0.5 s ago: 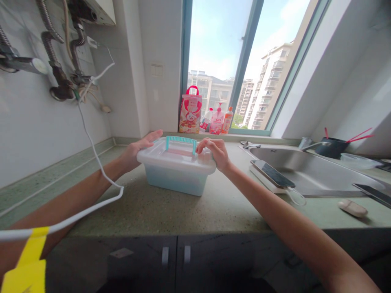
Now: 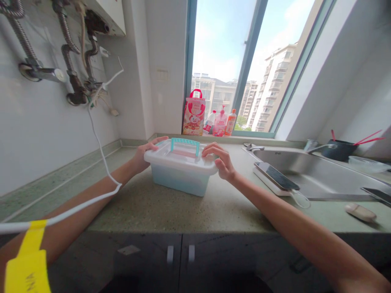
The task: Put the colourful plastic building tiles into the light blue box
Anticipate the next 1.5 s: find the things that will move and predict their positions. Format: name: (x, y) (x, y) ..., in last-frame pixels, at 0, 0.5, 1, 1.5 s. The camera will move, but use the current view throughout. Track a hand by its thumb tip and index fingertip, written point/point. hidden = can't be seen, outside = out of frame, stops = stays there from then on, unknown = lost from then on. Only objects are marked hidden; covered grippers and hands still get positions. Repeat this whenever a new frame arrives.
light blue lidded box with handle: (181, 166) (182, 161) (212, 149) (232, 146)
left hand: (158, 148)/(168, 139) (146, 140)/(157, 146) (151, 142)/(163, 150) (154, 145)/(165, 153)
right hand: (218, 162)/(203, 159) (205, 168)/(207, 158) (219, 147)/(225, 145) (232, 142)/(239, 141)

